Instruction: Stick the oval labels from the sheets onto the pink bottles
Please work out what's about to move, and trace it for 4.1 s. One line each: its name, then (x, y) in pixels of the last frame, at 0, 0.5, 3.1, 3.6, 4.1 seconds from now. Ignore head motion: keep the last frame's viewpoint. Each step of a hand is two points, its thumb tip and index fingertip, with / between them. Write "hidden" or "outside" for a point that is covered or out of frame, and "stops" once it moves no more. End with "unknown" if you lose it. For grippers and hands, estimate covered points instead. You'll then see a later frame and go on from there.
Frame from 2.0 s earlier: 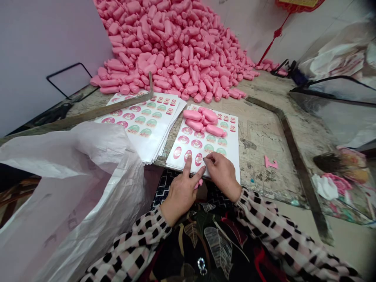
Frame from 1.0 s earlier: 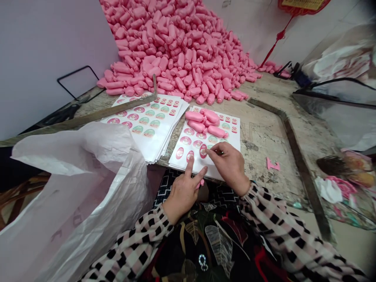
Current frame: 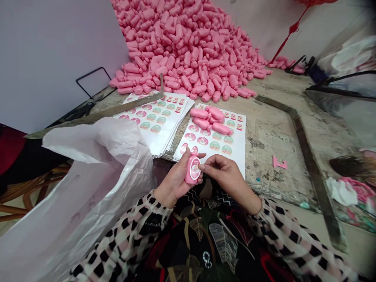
pink plastic bottle: (222, 128) (222, 128) (222, 128) (224, 127) (211, 175)
left hand: (190, 150)/(205, 156) (190, 150)/(204, 156) (230, 193)/(231, 186) (215, 182)/(218, 175) (209, 178)/(210, 163)
right hand: (202, 166)/(206, 170) (201, 168)/(203, 171) (259, 191)/(253, 193) (228, 137)/(227, 126) (222, 176)/(209, 169)

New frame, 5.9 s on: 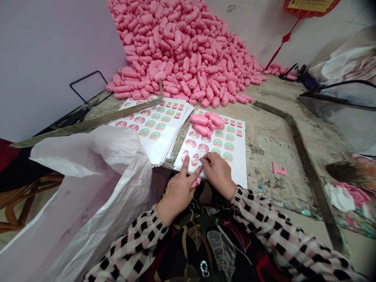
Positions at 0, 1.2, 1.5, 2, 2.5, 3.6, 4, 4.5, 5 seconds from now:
pink plastic bottle: (196, 182) (194, 183) (178, 183) (188, 180) (188, 180) (219, 189) (282, 229) hidden hidden
oval pink label: (195, 159) (203, 156) (204, 155) (190, 179) (189, 179) (219, 190) hidden hidden hidden
pink plastic bottle: (201, 129) (201, 129) (201, 129) (201, 129) (201, 129) (201, 129) (201, 129) (201, 129) (204, 137)
left hand: (196, 182)/(202, 167) (196, 186)/(202, 169) (174, 164)/(190, 169) (184, 158)/(198, 167) (184, 157)/(197, 166) (214, 187)/(214, 174) (215, 195)/(217, 185) (212, 196)/(214, 187) (198, 191)/(201, 183)
right hand: (204, 159)/(204, 162) (209, 155)/(212, 159) (209, 155)/(213, 159) (198, 176)/(203, 179) (195, 176)/(200, 180) (222, 179)/(221, 175) (279, 234)/(278, 222) (237, 160)/(232, 158) (209, 143)/(208, 136)

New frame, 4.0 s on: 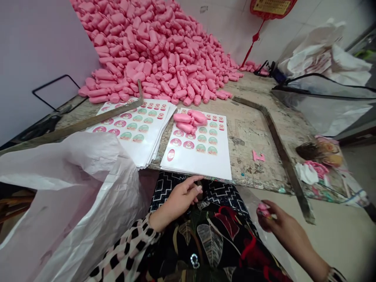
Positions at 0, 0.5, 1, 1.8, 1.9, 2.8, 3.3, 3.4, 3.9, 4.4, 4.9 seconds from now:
pink plastic bottle: (185, 127) (185, 127) (187, 135) (174, 178) (175, 177) stops
left hand: (202, 188)/(203, 178) (199, 189)/(201, 181) (185, 187)/(188, 179) (176, 179)/(175, 164) (176, 180)/(175, 164) (176, 178)/(178, 161) stops
right hand: (262, 214)/(261, 203) (219, 153)/(215, 152) (192, 140)/(191, 133) (180, 150)/(180, 150) (179, 150)/(180, 151) (178, 152)/(180, 154) (178, 151)/(181, 152) (178, 151)/(181, 153) (179, 154)/(180, 157) (175, 154)/(180, 157) (172, 152)/(178, 154)

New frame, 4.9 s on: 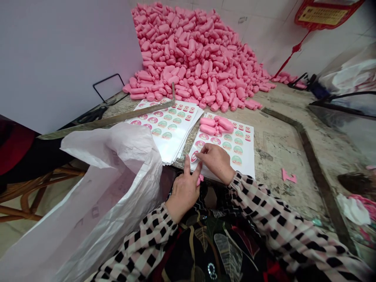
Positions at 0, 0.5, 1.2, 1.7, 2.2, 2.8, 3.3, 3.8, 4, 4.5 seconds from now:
pink plastic bottle: (200, 179) (197, 180) (191, 177) (192, 176) (193, 178) (207, 181) (248, 197) hidden hidden hidden
oval pink label: (195, 157) (204, 152) (193, 177) (192, 177) (193, 179) (208, 184) (249, 200) hidden hidden hidden
left hand: (198, 180)/(202, 162) (199, 182)/(200, 164) (189, 157)/(202, 166) (187, 155)/(203, 164) (188, 157)/(203, 164) (205, 168)/(209, 167) (222, 186)/(222, 180) (226, 191)/(226, 188) (227, 192)/(226, 190) (216, 193)/(216, 190)
right hand: (198, 154)/(202, 156) (209, 151)/(213, 155) (199, 175)/(204, 177) (198, 175)/(203, 177) (201, 179)/(204, 180) (208, 168)/(207, 175) (251, 195)/(246, 191) (279, 250)/(276, 247) (280, 222)/(270, 214) (246, 190)/(236, 177)

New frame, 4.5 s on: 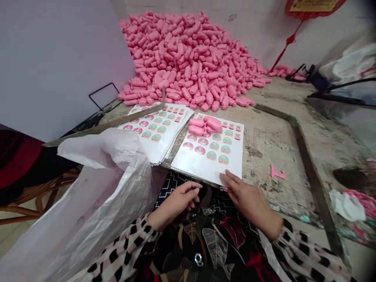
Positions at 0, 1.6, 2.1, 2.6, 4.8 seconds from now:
white sticker sheet: (210, 146) (230, 144) (247, 131) (186, 128) (148, 128)
pink plastic bottle: (214, 124) (213, 117) (207, 117) stops
left hand: (199, 191)/(202, 188) (216, 163)/(220, 162) (213, 162)/(223, 163) (170, 149)/(177, 151) (145, 170)/(142, 179)

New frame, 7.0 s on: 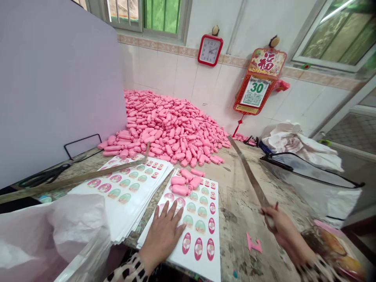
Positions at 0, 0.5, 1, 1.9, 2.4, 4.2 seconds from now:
L-shaped metal bar: (253, 179) (237, 157) (229, 146) (259, 180) (283, 218) (257, 178)

